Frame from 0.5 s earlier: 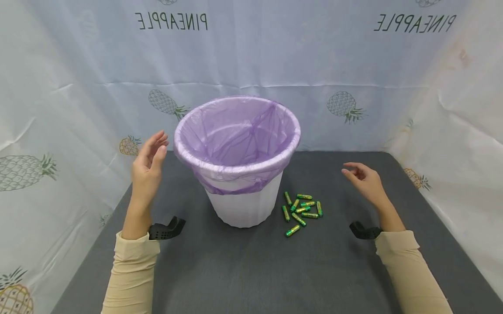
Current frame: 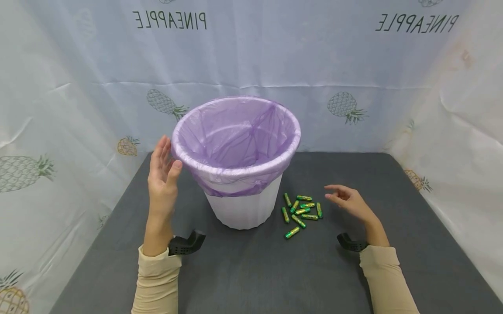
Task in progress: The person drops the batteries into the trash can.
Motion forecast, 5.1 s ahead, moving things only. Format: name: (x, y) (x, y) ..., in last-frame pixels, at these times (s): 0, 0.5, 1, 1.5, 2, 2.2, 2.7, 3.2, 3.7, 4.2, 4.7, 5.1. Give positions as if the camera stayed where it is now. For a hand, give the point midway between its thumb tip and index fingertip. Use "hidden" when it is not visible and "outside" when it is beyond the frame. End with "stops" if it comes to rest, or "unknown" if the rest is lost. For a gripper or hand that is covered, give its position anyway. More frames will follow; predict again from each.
green and yellow battery: (319, 210) (319, 210) (319, 210) (320, 209) (320, 205) (319, 202) (320, 185) (319, 171) (318, 159) (315, 146) (301, 138) (292, 136)
left hand: (169, 148) (178, 152) (178, 153) stops
right hand: (329, 194) (322, 210) (321, 213) (321, 212) (322, 208) (320, 204) (321, 187) (321, 173) (321, 160) (317, 147) (303, 139) (295, 137)

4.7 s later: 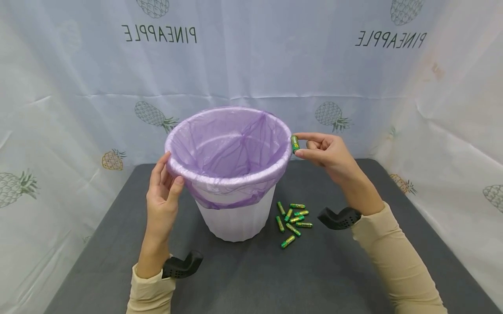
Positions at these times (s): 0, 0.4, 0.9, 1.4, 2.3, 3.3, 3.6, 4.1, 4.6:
right hand: (297, 145) (289, 144) (290, 143) (303, 156) (300, 190) (304, 205) (303, 207) (303, 208) (305, 203)

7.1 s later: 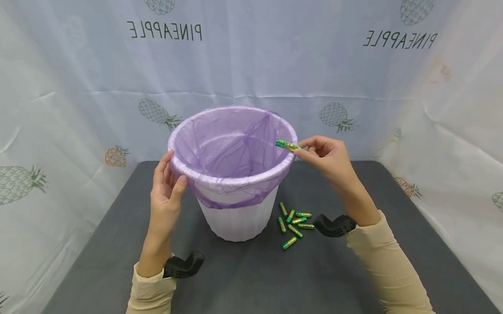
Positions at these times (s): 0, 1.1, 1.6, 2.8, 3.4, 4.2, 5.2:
green and yellow battery: (303, 215) (303, 215) (303, 215) (303, 215) (304, 215) (303, 213) (304, 199)
right hand: (299, 151) (306, 162) (313, 178) (314, 210) (311, 218) (311, 217) (312, 203)

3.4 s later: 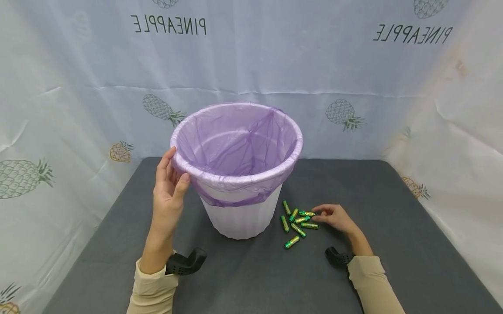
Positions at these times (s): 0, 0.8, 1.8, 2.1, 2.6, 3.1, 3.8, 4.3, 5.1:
green and yellow battery: (307, 214) (307, 212) (308, 198) (309, 194) (313, 183) (316, 170) (317, 153) (301, 145) hidden
right hand: (315, 217) (315, 216) (316, 203) (317, 198) (323, 188) (328, 173) (331, 154) (315, 146) (306, 145)

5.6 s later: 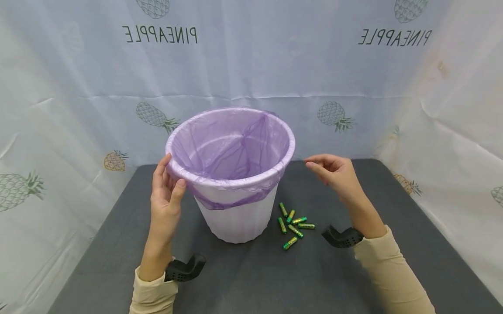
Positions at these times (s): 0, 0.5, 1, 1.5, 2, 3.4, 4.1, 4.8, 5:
green and yellow battery: (307, 226) (307, 226) (307, 226) (307, 226) (307, 226) (307, 222) (307, 214) (308, 192) (310, 185)
right hand: (308, 165) (309, 193) (310, 208) (313, 219) (313, 227) (314, 226) (315, 219) (317, 197) (318, 190)

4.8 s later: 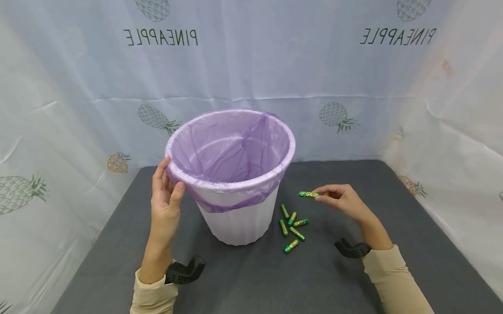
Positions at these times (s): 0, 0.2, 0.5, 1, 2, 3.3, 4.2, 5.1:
green and yellow battery: (309, 194) (310, 187) (311, 179) (314, 165) (293, 147) hidden hidden hidden
right hand: (318, 199) (319, 192) (320, 185) (325, 171) (303, 152) (301, 156) (310, 185) (312, 198)

